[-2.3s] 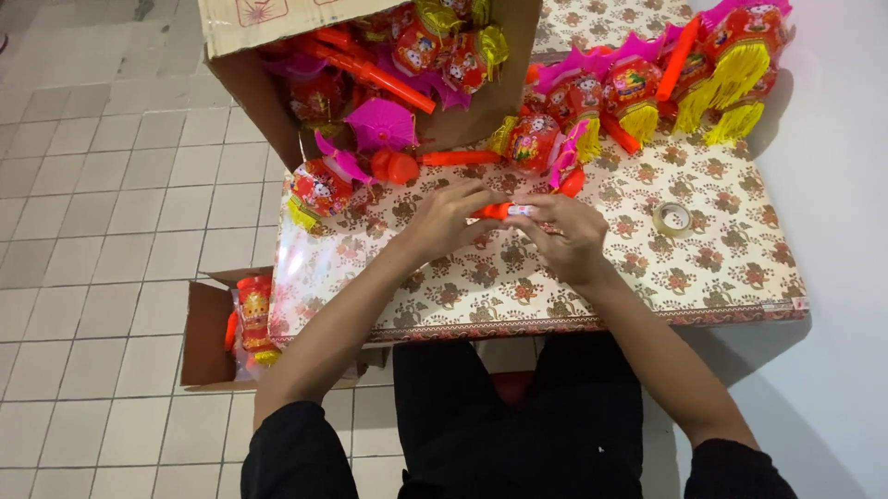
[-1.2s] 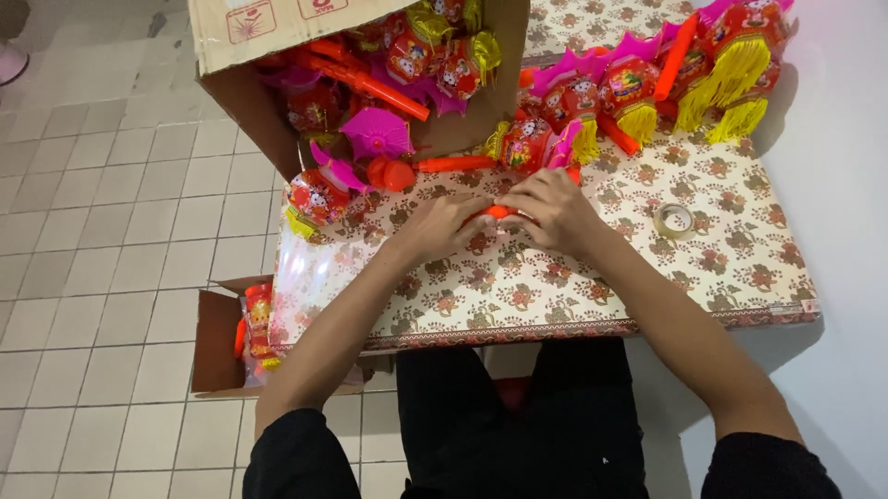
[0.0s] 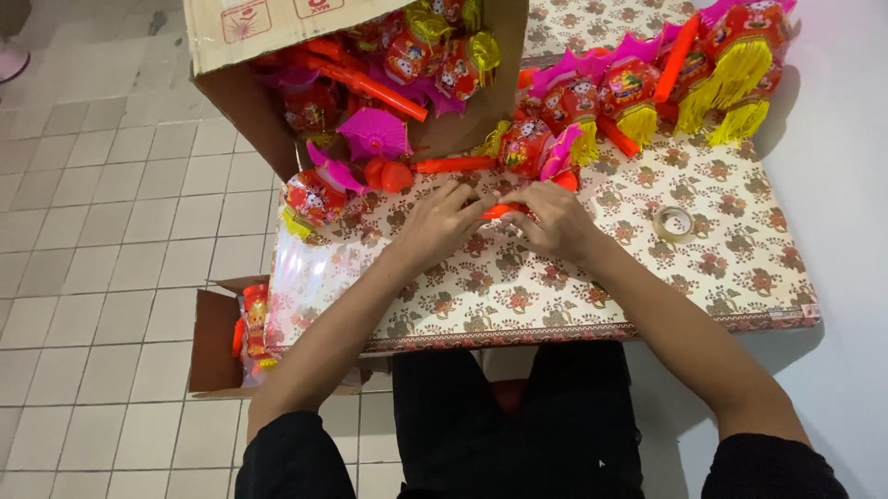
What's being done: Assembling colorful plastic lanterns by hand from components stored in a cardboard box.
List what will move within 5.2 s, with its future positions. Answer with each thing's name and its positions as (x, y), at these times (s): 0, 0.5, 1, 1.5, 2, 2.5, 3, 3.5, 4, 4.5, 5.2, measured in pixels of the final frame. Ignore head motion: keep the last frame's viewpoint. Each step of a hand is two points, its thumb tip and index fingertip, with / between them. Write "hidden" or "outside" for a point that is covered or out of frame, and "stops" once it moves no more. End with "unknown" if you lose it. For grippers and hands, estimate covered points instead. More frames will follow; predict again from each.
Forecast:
red lantern with pink canopy and yellow tassel: (527, 146) (527, 146) (527, 146) (527, 146) (527, 146) (527, 146) (527, 146) (527, 146) (527, 146) (527, 146) (496, 212)
orange-red lantern handle: (490, 212) (485, 207) (480, 209) (483, 207) (485, 209) (485, 203) (480, 206) (482, 205) (483, 208) (489, 206) (418, 151)
left hand: (489, 219)/(487, 208) (486, 212)/(479, 195) (484, 218)/(481, 200) (491, 215)/(484, 201) (482, 209)/(463, 216) (481, 205)/(479, 197) (483, 211)/(471, 204) (483, 210)/(472, 206) (485, 213)/(476, 206) (484, 207)/(474, 212) (423, 166)/(422, 132)
right hand: (498, 220)/(500, 204) (499, 218)/(501, 205) (502, 217)/(505, 203) (506, 217)/(507, 202) (499, 219)/(503, 205) (505, 210)/(509, 198) (505, 212)/(510, 201) (506, 212)/(512, 201) (506, 213)/(513, 204) (501, 214)/(513, 212) (543, 181)/(534, 146)

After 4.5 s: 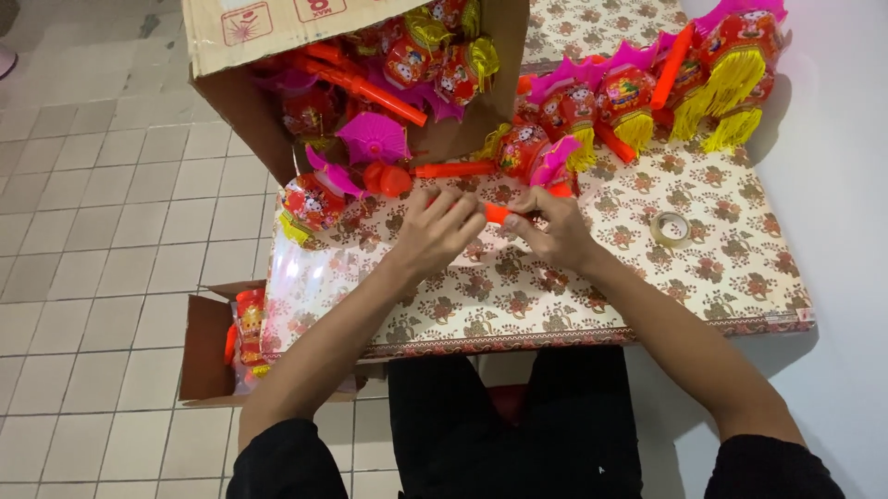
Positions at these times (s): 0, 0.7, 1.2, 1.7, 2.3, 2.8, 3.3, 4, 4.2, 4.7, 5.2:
red lantern with pink canopy and yellow tassel: (524, 150) (497, 217) (501, 202) (519, 189) (522, 183) (530, 168) (530, 173) (527, 158) stops
orange-red lantern handle: (488, 211) (418, 156) (422, 151) (436, 156) (443, 162) (446, 164) (459, 212) (471, 216) (481, 217) (492, 217) (492, 222)
left hand: (484, 212)/(474, 217) (424, 171)/(423, 137) (434, 171)/(428, 142) (431, 170)/(452, 166) (439, 170)/(456, 185) (443, 173)/(459, 180) (462, 224)/(455, 214) (470, 231)/(469, 212) (483, 233)/(483, 206) (493, 237)/(495, 210) (490, 231)/(486, 238)
right hand: (501, 220)/(512, 217) (543, 187)/(534, 152) (491, 241)/(494, 187) (541, 195)/(531, 166) (523, 195)/(538, 140) (516, 188)/(550, 132) (505, 212)/(531, 142) (528, 200)/(534, 217) (504, 211)/(512, 245) (501, 213)/(509, 227) (498, 230)/(505, 221)

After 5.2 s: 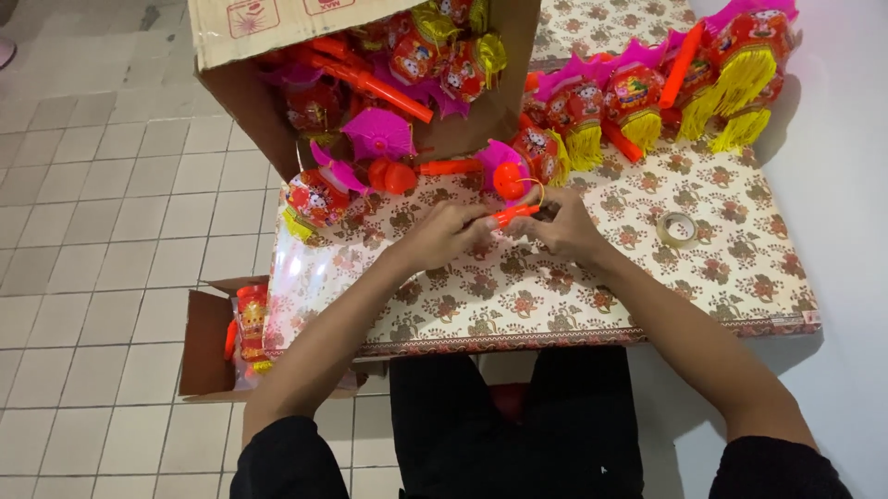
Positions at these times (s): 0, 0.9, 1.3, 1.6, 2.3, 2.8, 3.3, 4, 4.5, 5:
small orange-red handle cap: hidden hidden hidden hidden hidden hidden hidden (518, 217) (506, 249) (515, 265)
blue and white battery: hidden hidden hidden hidden hidden hidden hidden (503, 197) (513, 195) (589, 200)
left hand: (497, 227)/(492, 235) (494, 235)/(496, 210) (492, 213)/(491, 225) (500, 237)/(494, 211) (497, 232)/(491, 211) (498, 214)/(493, 219) (501, 224)/(491, 221) (504, 224)/(495, 207) (502, 211)/(499, 199) (503, 225)/(504, 212)
right hand: (505, 227)/(512, 217) (509, 220)/(513, 207) (507, 216)/(508, 204) (506, 218)/(508, 205) (505, 220)/(507, 205) (506, 219)/(508, 202) (509, 217)/(510, 201) (503, 229)/(512, 217) (505, 251)/(527, 235) (512, 220)/(516, 210)

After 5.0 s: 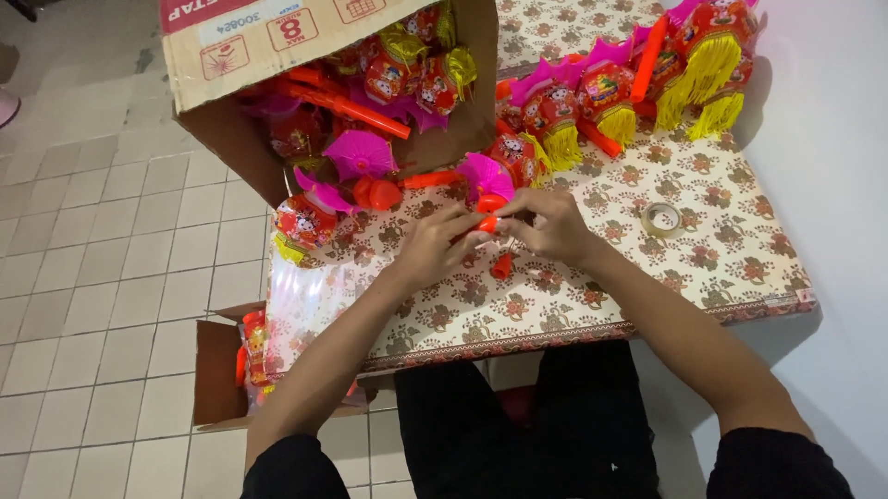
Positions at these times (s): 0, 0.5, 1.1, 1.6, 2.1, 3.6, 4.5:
orange-red lantern handle: (486, 222) (476, 212) (478, 217) (484, 249) (476, 213) (469, 229) (434, 216)
small orange-red handle cap: (502, 266) (502, 266) (502, 266) (502, 266) (502, 266) (499, 233) hidden
blue and white battery: (556, 200) (627, 197) (659, 220) stops
blue and white battery: hidden hidden hidden hidden (617, 219) (660, 222) (660, 222)
left hand: (485, 232)/(485, 218) (476, 220)/(476, 205) (472, 220)/(480, 210) (501, 253)/(507, 252) (482, 226)/(479, 205) (470, 237)/(466, 219) (404, 193)/(448, 188)
right hand: (493, 226)/(495, 216) (631, 202)/(642, 199) (648, 228)/(659, 222) (525, 266)/(513, 256) (612, 226)/(616, 216) (495, 245)/(494, 225) (484, 221)/(477, 210)

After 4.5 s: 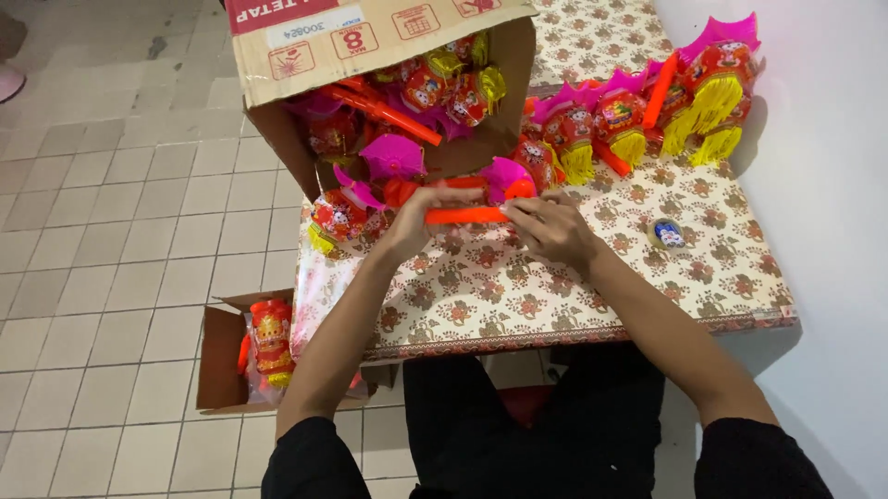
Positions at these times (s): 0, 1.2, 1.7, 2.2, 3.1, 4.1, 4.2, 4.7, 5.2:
orange-red lantern handle: (465, 215) (477, 211) (486, 216) (490, 216) (483, 180) (507, 220) (507, 219) (497, 185) (492, 198)
left hand: (442, 192)/(479, 190) (475, 226)/(475, 206) (485, 214)/(482, 219) (487, 222)/(478, 210) (470, 176)/(461, 149) (513, 240)/(511, 227) (513, 240)/(510, 227) (462, 189)/(472, 176) (475, 207)/(475, 195)
right hand: (509, 223)/(504, 212) (509, 220)/(510, 209) (509, 220)/(509, 211) (511, 225)/(517, 209) (506, 204)/(510, 186) (508, 208)/(504, 193) (509, 210)/(506, 192) (550, 185)/(545, 162) (531, 191)/(530, 176)

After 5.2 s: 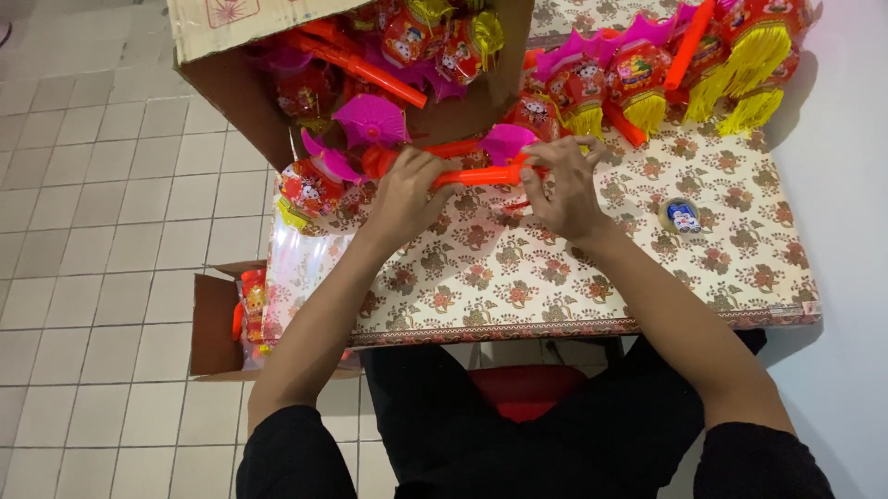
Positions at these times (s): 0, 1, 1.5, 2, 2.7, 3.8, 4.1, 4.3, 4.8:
red lantern with pink canopy and yellow tassel: (534, 122) (534, 122) (525, 137) (471, 170) (492, 154) (460, 153) (459, 156) (463, 160) (454, 148)
orange-red lantern handle: (476, 176) (476, 185) (432, 144) (417, 126) (415, 139) (382, 151) (382, 152) (388, 154) (379, 143)
left hand: (457, 186)/(457, 172) (463, 186)/(452, 189) (418, 144)/(420, 135) (415, 151)/(422, 126) (461, 178)/(422, 139) (432, 183)/(407, 156) (432, 181)/(405, 157) (433, 186)/(410, 161) (424, 171)/(408, 145)
right hand: (521, 169)/(521, 151) (507, 180)/(510, 175) (551, 154)/(543, 133) (491, 217)/(496, 145) (497, 183)/(504, 138) (487, 201)/(489, 202) (488, 205)/(492, 216) (493, 200)/(504, 214) (493, 202)/(485, 181)

